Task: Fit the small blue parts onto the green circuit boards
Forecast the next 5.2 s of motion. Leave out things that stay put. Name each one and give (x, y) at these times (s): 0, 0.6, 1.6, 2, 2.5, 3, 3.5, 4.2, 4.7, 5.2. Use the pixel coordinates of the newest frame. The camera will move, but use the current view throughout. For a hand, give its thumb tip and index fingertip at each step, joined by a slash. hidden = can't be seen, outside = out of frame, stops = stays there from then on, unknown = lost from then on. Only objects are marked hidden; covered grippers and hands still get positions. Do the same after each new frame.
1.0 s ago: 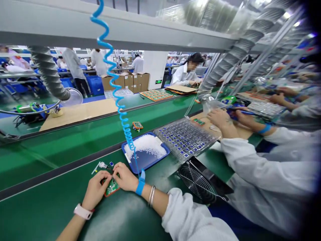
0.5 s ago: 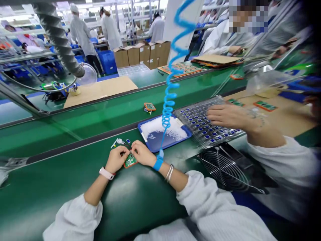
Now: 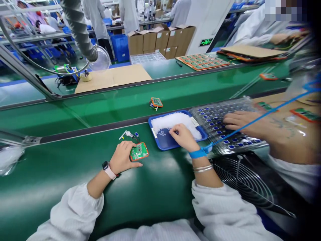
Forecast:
green circuit board in orange frame with wired parts: (139, 151) (133, 153) (137, 153) (132, 151) (95, 107) (12, 128) stops
green circuit board in orange frame with wired parts: (156, 102) (156, 102) (156, 102) (156, 102) (156, 102) (118, 110) (124, 115) (135, 156) (134, 156) (132, 153)
left hand: (142, 164)/(136, 147) (138, 148)/(137, 145) (137, 146)/(135, 149) (141, 158)/(139, 140) (106, 111)/(97, 103) (127, 114)/(119, 108) (128, 120)/(121, 113) (141, 147)/(141, 149) (139, 147)/(139, 149) (140, 148)/(138, 148)
right hand: (170, 130)/(170, 133) (164, 133)/(164, 136) (140, 146)/(141, 149) (163, 131)/(163, 132) (165, 132)/(165, 134) (168, 131)/(169, 133) (166, 135)/(166, 137) (141, 147)/(141, 149) (142, 148)/(142, 151) (166, 135)/(167, 137)

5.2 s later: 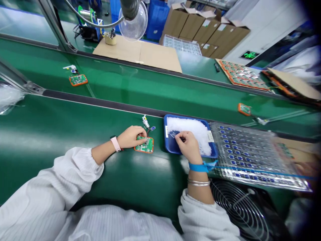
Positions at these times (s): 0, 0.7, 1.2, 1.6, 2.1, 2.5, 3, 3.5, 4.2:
green circuit board in orange frame with wired parts: (144, 145) (138, 148) (140, 151) (143, 156) (135, 74) (125, 88) (39, 69) stops
left hand: (147, 140)/(145, 139) (149, 138)/(149, 139) (146, 138)/(146, 140) (145, 157)/(151, 138) (137, 87)/(133, 68) (128, 95)/(125, 83) (131, 127)/(130, 116) stops
right hand: (177, 136)/(176, 139) (151, 139)/(149, 141) (150, 139)/(149, 142) (165, 135)/(163, 135) (182, 130)/(182, 132) (200, 132)/(200, 133) (192, 138)/(187, 135) (190, 139)/(184, 136) (187, 139)/(181, 136)

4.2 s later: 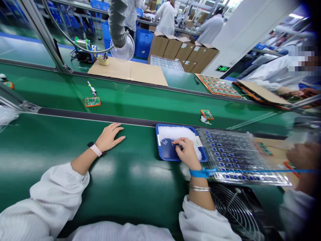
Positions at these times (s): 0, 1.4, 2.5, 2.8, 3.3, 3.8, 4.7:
left hand: (124, 137)/(124, 129) (125, 137)/(124, 129) (125, 137)/(124, 129) (125, 137)/(124, 129) (125, 137)/(124, 129) (127, 131)/(127, 125) (137, 102)/(137, 100)

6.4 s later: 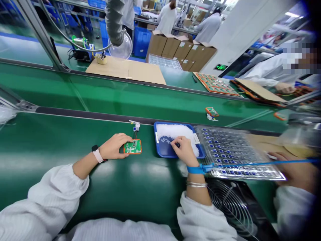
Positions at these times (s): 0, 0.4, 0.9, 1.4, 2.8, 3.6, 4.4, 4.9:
green circuit board in orange frame with wired parts: (132, 147) (128, 152) (124, 154) (125, 153) (130, 151) (133, 153) (135, 152) (126, 89)
left hand: (128, 155)/(133, 142) (131, 157)/(134, 145) (134, 145)/(135, 147) (134, 145)/(134, 148) (133, 143)/(134, 144) (134, 147)/(133, 149) (134, 161)/(137, 143) (130, 96)/(121, 81)
right hand: (172, 143)/(172, 145) (172, 142)/(172, 146) (137, 145)/(137, 148) (136, 146)/(136, 149) (159, 140)/(158, 143) (136, 147)/(136, 149) (149, 143)/(148, 143) (176, 137)/(176, 138)

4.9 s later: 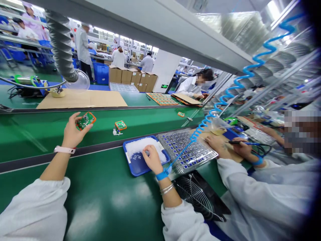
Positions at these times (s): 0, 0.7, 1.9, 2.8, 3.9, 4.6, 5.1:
green circuit board in orange frame with wired parts: (86, 120) outside stops
green circuit board in orange frame with wired parts: (121, 125) (114, 125) (103, 128) (111, 188) (110, 187) (110, 181) (109, 183)
left hand: (92, 125)/(81, 113) (114, 133)/(109, 130) (101, 132)/(92, 128) (111, 176)/(112, 177) (111, 175)/(110, 180) (115, 196)/(115, 173) (115, 194)/(114, 173)
right hand: (144, 151)/(144, 152) (143, 155)/(141, 156) (144, 155)/(141, 158) (114, 175)/(114, 177) (115, 175)/(115, 179) (141, 155)/(141, 158) (141, 157)/(142, 160)

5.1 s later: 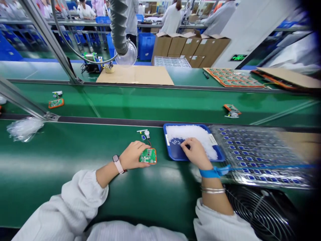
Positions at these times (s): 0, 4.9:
green circuit board in orange frame with wired parts: (148, 156) (82, 110)

